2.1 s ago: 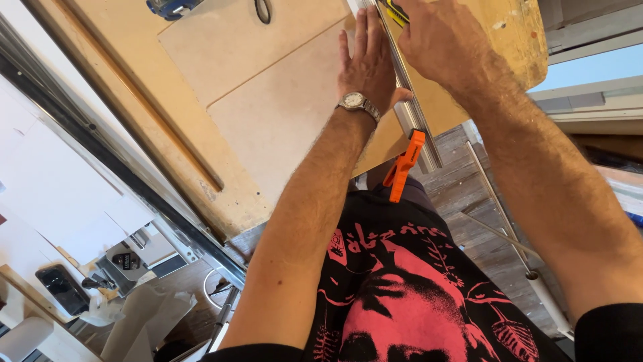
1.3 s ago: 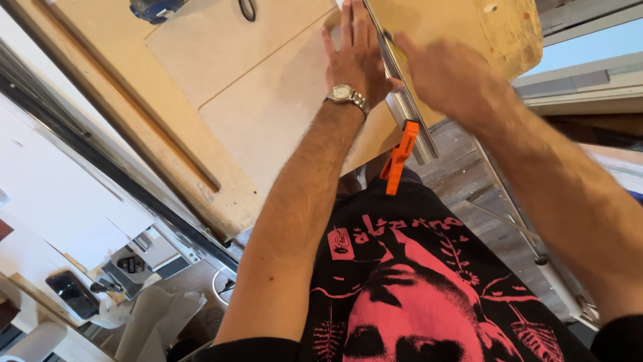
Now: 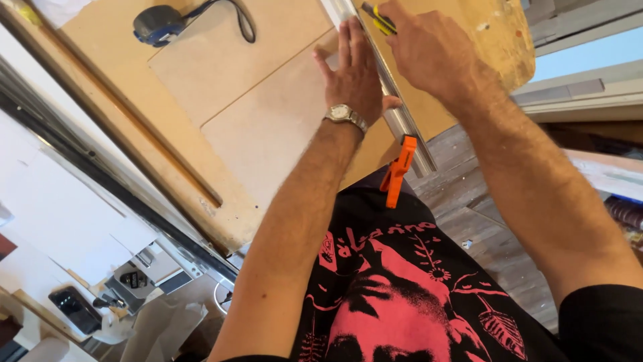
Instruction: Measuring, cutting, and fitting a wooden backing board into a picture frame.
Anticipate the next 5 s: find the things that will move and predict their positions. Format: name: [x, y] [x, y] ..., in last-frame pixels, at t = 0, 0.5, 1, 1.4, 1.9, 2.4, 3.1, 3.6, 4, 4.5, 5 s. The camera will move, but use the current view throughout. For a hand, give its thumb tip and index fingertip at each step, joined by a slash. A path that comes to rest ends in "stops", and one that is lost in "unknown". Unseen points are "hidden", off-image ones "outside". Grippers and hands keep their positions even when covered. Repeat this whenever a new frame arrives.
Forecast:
yellow and black utility knife: [383, 22] [376, 23] [401, 87] [480, 233] [395, 35] [375, 28] [475, 221] [529, 159] outside hidden hidden
orange spring clamp: [399, 170] [399, 170] [399, 170] [399, 170] [399, 170] [399, 170] [399, 170] [399, 170] [399, 170] [399, 154] [305, 218]
left hand: [402, 104]/[364, 31] [401, 104]/[368, 29] [403, 105]/[361, 31] [402, 107]/[359, 37] [402, 107]/[361, 31] [403, 103]/[366, 30] [399, 103]/[363, 40] [401, 101]/[362, 31] [402, 202]/[380, 192] [412, 172]/[392, 172] [316, 218]/[295, 223]
right hand: [391, 40]/[385, 14] [383, 39]/[378, 13] [421, 103]/[411, 95] [492, 246]/[483, 230] [395, 52]/[394, 23] [376, 46]/[378, 19] [490, 231]/[470, 214] [527, 174]/[534, 150] outside [407, 107]/[391, 70] [387, 121]/[391, 67]

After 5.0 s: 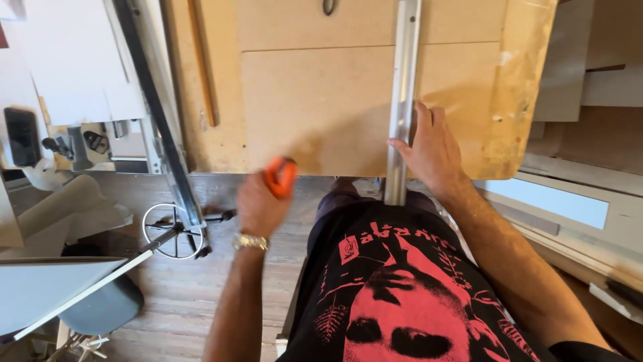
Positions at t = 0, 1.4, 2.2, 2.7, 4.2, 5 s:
yellow and black utility knife: hidden hidden hidden hidden outside [604, 149]
orange spring clamp: [280, 177] [213, 145] stops
aluminium straightedge: [403, 101] [339, 97] [339, 97] [339, 97] [399, 45] outside
large MDF board with white back: [364, 111] [392, 107] [380, 110] [449, 107] [472, 116] [472, 116]
left hand: [289, 183]/[270, 176] [308, 144]/[283, 131] [276, 139]/[254, 137] [330, 136]/[317, 128] [398, 105]/[391, 83] [630, 22]/outside
right hand: [390, 142]/[417, 103] [510, 114]/[523, 107] [482, 123]/[487, 109] [564, 111]/[574, 124] outside [594, 150]/[606, 144]

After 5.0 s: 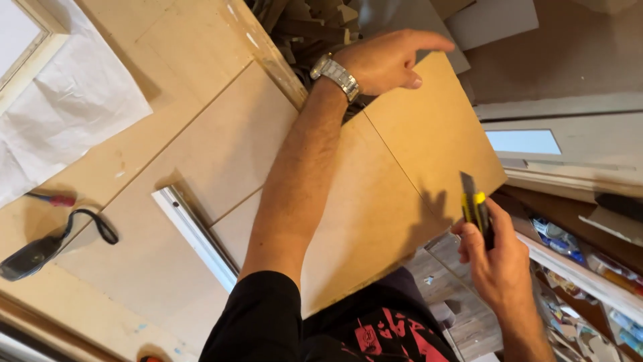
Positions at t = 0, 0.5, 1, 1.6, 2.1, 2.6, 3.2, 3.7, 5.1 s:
yellow and black utility knife: [478, 214] [396, 141] [395, 140] [394, 143] [451, 231] [438, 202] [419, 160] [395, 139] [426, 200]
large MDF board with white back: [362, 206] [365, 198] [364, 199] [363, 199] [364, 196] [368, 196] [355, 195] [358, 202] [304, 202]
left hand: [413, 84]/[451, 52] [412, 79]/[436, 55] [414, 81]/[437, 54] [422, 90]/[445, 60] [424, 96]/[440, 77] [424, 83]/[385, 85] [415, 83]/[422, 68] [417, 84]/[426, 65] [411, 93]/[386, 79]
right hand: [467, 228]/[479, 200] [404, 162]/[398, 131] [406, 162]/[397, 130] [411, 161]/[390, 131] [467, 264]/[451, 226] [551, 358]/[556, 341] [434, 189]/[425, 155] [410, 163]/[398, 127] [448, 216]/[429, 186]

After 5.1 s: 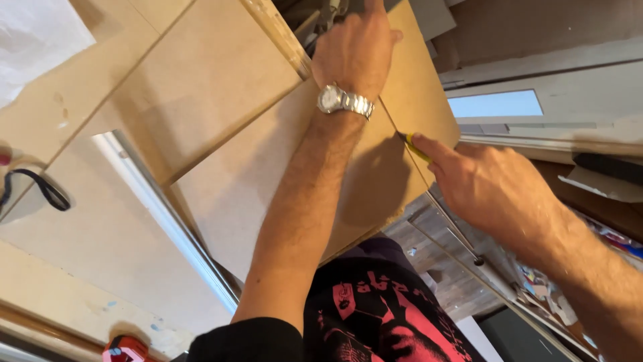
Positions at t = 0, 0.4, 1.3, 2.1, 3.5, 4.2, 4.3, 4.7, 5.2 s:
yellow and black utility knife: [418, 150] [422, 153] hidden [386, 228] [150, 286] [181, 251] [187, 252] [182, 261] [167, 261]
large MDF board with white back: [286, 166] [344, 178] [315, 157] stops
small MDF backing piece: hidden hidden [409, 23] [337, 295] outside outside outside outside outside
left hand: [400, 36]/[372, 19] [396, 30]/[380, 19] [327, 5]/outside [288, 360]/[285, 352] outside outside outside outside outside
right hand: [442, 165]/[421, 134] [459, 186]/[428, 146] [513, 296]/[519, 296] [377, 257]/[381, 241] [152, 305]/[155, 280] [187, 263]/[192, 241] [193, 263]/[198, 241] [186, 270]/[198, 249] [173, 272]/[186, 249]

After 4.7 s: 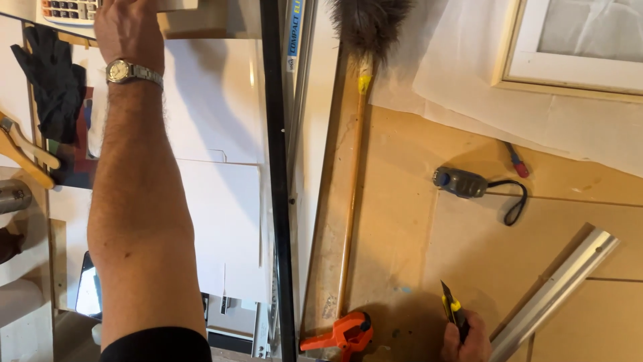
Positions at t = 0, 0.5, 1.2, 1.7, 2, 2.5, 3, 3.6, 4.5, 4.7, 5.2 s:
yellow and black utility knife: [455, 313] [452, 305] [431, 280] [363, 260] stops
aluminium straightedge: [552, 297] [552, 297] [552, 297] [552, 297] [552, 297] [521, 295] outside stops
large MDF board with white back: [598, 327] [598, 327] [598, 327] [598, 327] [598, 327] [616, 315] outside [622, 297] [642, 323] [616, 300] [589, 293]
left hand: [135, 9]/outside [138, 43]/outside outside outside outside [464, 360]/[462, 342] outside outside outside/[610, 358] [543, 330]/[542, 310] [543, 320]/[547, 305]
right hand: [453, 323]/[460, 310] [451, 318]/[461, 305] [423, 303]/[441, 291] outside/[508, 357] outside outside outside outside outside outside outside

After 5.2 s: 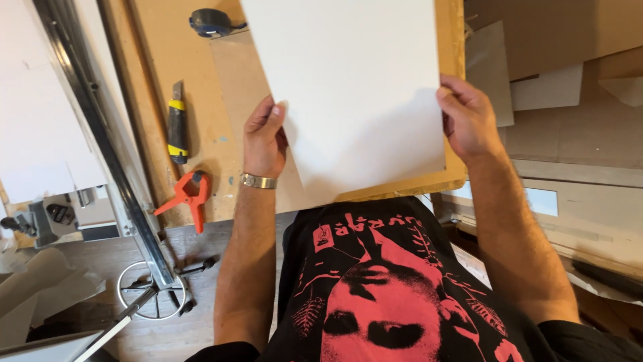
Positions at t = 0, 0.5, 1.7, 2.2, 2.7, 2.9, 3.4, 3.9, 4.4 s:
large MDF board with white back: [357, 96] [337, 88] [395, 127] [391, 131] [347, 104] [305, 92] [297, 84] [296, 92] [411, 127]
left hand: [278, 103]/[280, 91] [275, 110]/[277, 97] [322, 153]/[327, 136] [321, 161]/[328, 143] [271, 126]/[270, 116] [228, 121]/[225, 109] [225, 128]/[222, 113] [229, 130]/[225, 116] [277, 125]/[294, 113]
right hand: [441, 91]/[435, 76] [415, 99]/[423, 99] [395, 31]/[393, 22] [369, 35]/[396, 34] [405, 44]/[415, 37] [407, 96]/[408, 95] [422, 131]/[419, 117] [429, 141]/[417, 129] [565, 42]/[449, 79]

